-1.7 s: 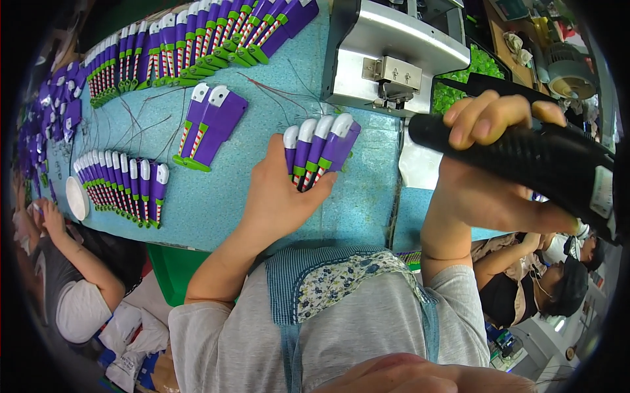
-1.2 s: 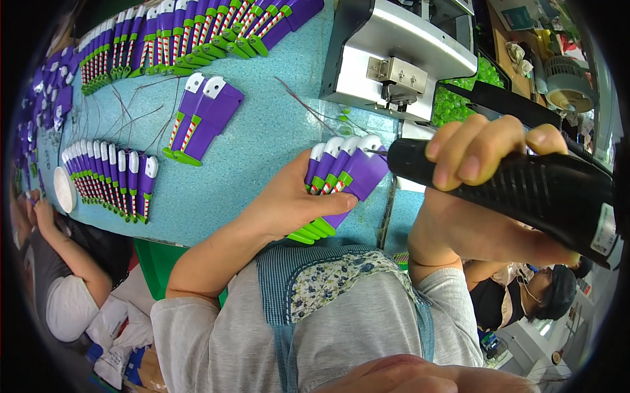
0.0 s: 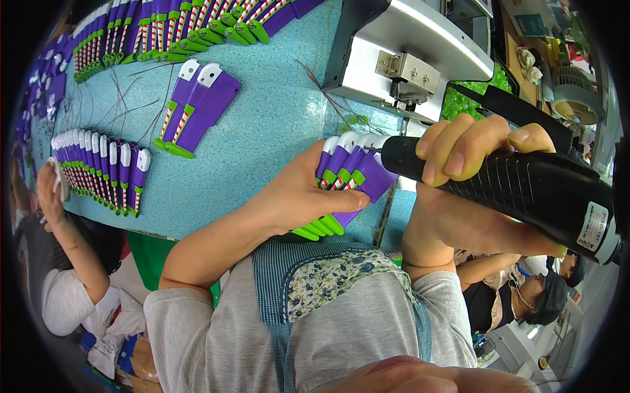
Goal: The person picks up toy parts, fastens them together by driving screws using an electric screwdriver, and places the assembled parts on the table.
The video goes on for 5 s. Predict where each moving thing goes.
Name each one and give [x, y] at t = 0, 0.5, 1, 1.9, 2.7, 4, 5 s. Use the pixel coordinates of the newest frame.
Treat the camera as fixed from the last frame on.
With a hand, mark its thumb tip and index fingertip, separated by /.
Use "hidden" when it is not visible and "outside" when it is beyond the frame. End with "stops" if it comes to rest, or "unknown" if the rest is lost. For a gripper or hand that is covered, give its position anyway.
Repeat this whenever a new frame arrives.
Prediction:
black electric screwdriver: [504, 184] [512, 174] [498, 179] [481, 188] [526, 157] [506, 178] [501, 177]
bunch of purple toy legs: [349, 180] [358, 177] [357, 179] [355, 182] [331, 160] [339, 164] [337, 161]
left hand: [371, 199]/[356, 156] [376, 198]/[361, 154] [378, 203]/[368, 157] [382, 209]/[369, 159] [360, 191]/[340, 154] [365, 197]/[351, 155] [364, 191]/[355, 159]
right hand: [555, 269]/[533, 116] [574, 272]/[572, 120] [554, 283]/[547, 109] [542, 278]/[519, 129] [575, 264]/[577, 105] [563, 286]/[552, 102] [554, 279]/[528, 101]

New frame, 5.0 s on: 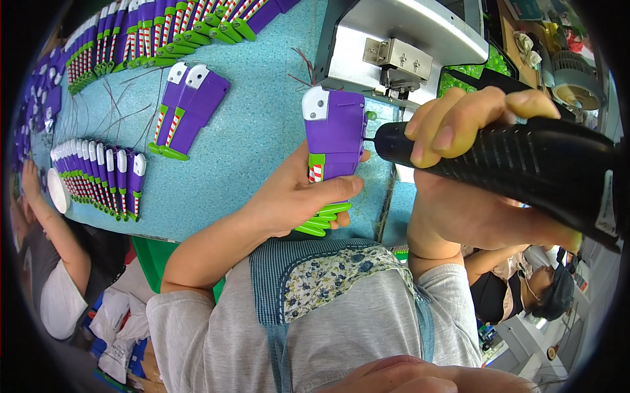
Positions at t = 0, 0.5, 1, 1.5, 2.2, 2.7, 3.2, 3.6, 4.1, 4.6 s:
black electric screwdriver: [504, 164] [511, 177] [511, 173] [529, 195] [520, 163] [521, 169] [524, 194] [516, 188] [514, 183] [516, 166]
bunch of purple toy legs: [333, 155] [328, 152] [327, 154] [323, 155] outside hidden hidden hidden hidden hidden
bunch of purple toy legs: [188, 110] [188, 110] [188, 110] [188, 110] [188, 110] [188, 110] [188, 110] [222, 97] [234, 120] [249, 122]
right hand: [564, 276]/[528, 76] [567, 283]/[557, 111] [556, 263]/[504, 94] [561, 277]/[528, 115] [570, 225]/[526, 102] [566, 230]/[531, 105] [559, 253]/[535, 134] [555, 240]/[527, 132] [556, 240]/[522, 120] [563, 232]/[525, 97]

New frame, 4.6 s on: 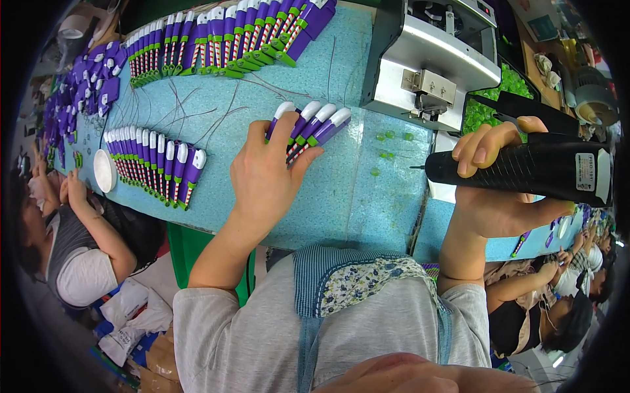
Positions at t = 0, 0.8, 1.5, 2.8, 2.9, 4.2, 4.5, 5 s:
black electric screwdriver: [522, 169] [527, 171] [527, 143] [501, 162] [501, 162] [498, 150] [523, 124] [496, 161]
bunch of purple toy legs: [305, 133] [369, 177] [380, 176] [383, 178] [383, 178] [388, 174] [393, 175] [386, 177]
left hand: [310, 158]/[287, 117] [380, 202]/[372, 163] [397, 197]/[385, 164] [405, 200]/[391, 168] [405, 200]/[391, 168] [416, 203]/[399, 163] [416, 200]/[401, 163] [417, 206]/[409, 169]
right hand: [571, 229]/[524, 108] [581, 276]/[564, 108] [596, 246]/[561, 79] [577, 250]/[524, 97] [575, 246]/[519, 95] [587, 212]/[513, 66] [590, 237]/[552, 79] [570, 241]/[510, 100]

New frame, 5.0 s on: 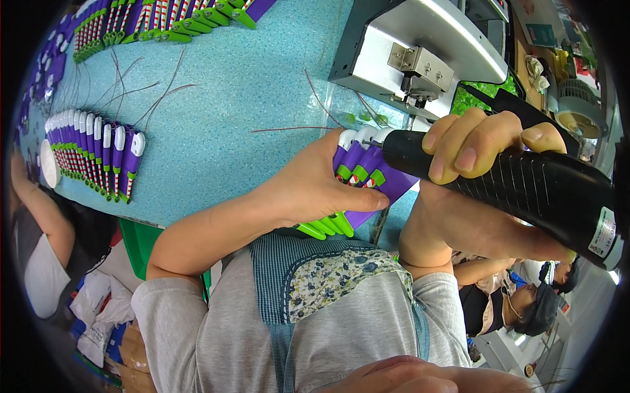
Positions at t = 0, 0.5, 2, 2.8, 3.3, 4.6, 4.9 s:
black electric screwdriver: [505, 179] [531, 154] [538, 147] [533, 173] [531, 183] [518, 166] [542, 124]
bunch of purple toy legs: [364, 177] [371, 173] [338, 159] [352, 164] [349, 160] [348, 153] [349, 152]
left hand: [392, 205]/[382, 158] [387, 198]/[367, 149] [362, 188]/[344, 150] [373, 195]/[353, 155] [371, 191]/[353, 150] [371, 183]/[359, 152] [375, 183]/[365, 153]
right hand: [562, 272]/[547, 122] [577, 276]/[586, 124] [573, 262]/[591, 115] [561, 304]/[591, 121] [566, 309]/[586, 128] [560, 278]/[525, 101] [611, 188]/[594, 96]

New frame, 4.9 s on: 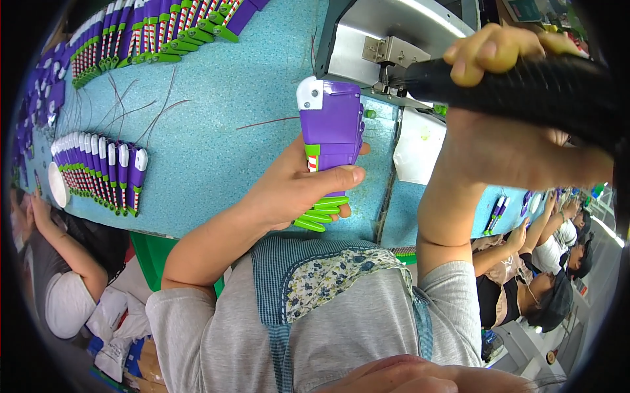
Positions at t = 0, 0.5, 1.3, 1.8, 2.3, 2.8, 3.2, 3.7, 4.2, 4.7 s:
black electric screwdriver: [519, 90] [487, 155] [522, 159] [518, 149] [529, 174] [526, 181] [533, 164] [538, 153] [507, 164] [516, 152]
bunch of purple toy legs: [330, 147] [322, 147] outside outside hidden hidden hidden hidden hidden hidden
bunch of purple toy legs: [224, 16] [224, 16] [224, 16] [224, 16] outside outside [261, 111] [329, 166] [335, 169] [344, 165]
right hand: [608, 148]/[568, 46] [559, 249]/[488, 76] [575, 220]/[535, 101] [562, 198]/[517, 97] [566, 225]/[527, 119] [563, 227]/[526, 126] [567, 234]/[542, 98] [579, 252]/[568, 82] [559, 266]/[528, 96] [587, 255]/[563, 76]

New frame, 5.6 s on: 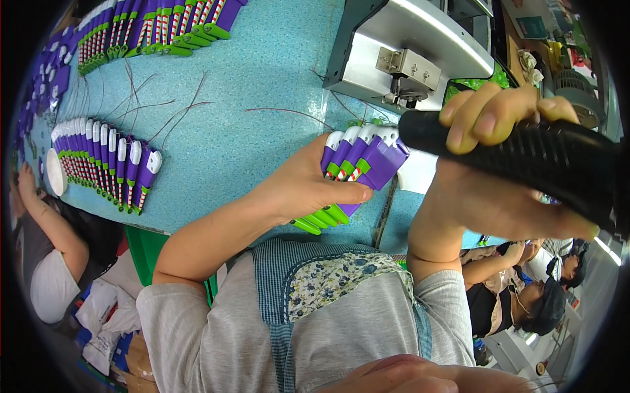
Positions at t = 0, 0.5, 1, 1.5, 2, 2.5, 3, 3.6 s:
black electric screwdriver: [515, 154] [486, 163] [504, 163] [471, 168] [499, 204] [522, 150] [505, 165] [511, 170]
bunch of purple toy legs: [354, 172] [348, 175] [358, 171] [349, 179] [351, 155] [337, 162] [341, 166] [341, 161]
left hand: [372, 195]/[362, 156] [375, 198]/[368, 156] [379, 195]/[366, 154] [378, 201]/[368, 155] [373, 192]/[354, 136] [361, 193]/[345, 155] [364, 196]/[346, 159] [364, 191]/[353, 155]
right hand: [582, 253]/[563, 92] [552, 254]/[505, 89] [575, 269]/[557, 106] [536, 256]/[487, 90] [546, 294]/[539, 155] [550, 140]/[569, 78] [558, 300]/[562, 103] [557, 294]/[565, 118]

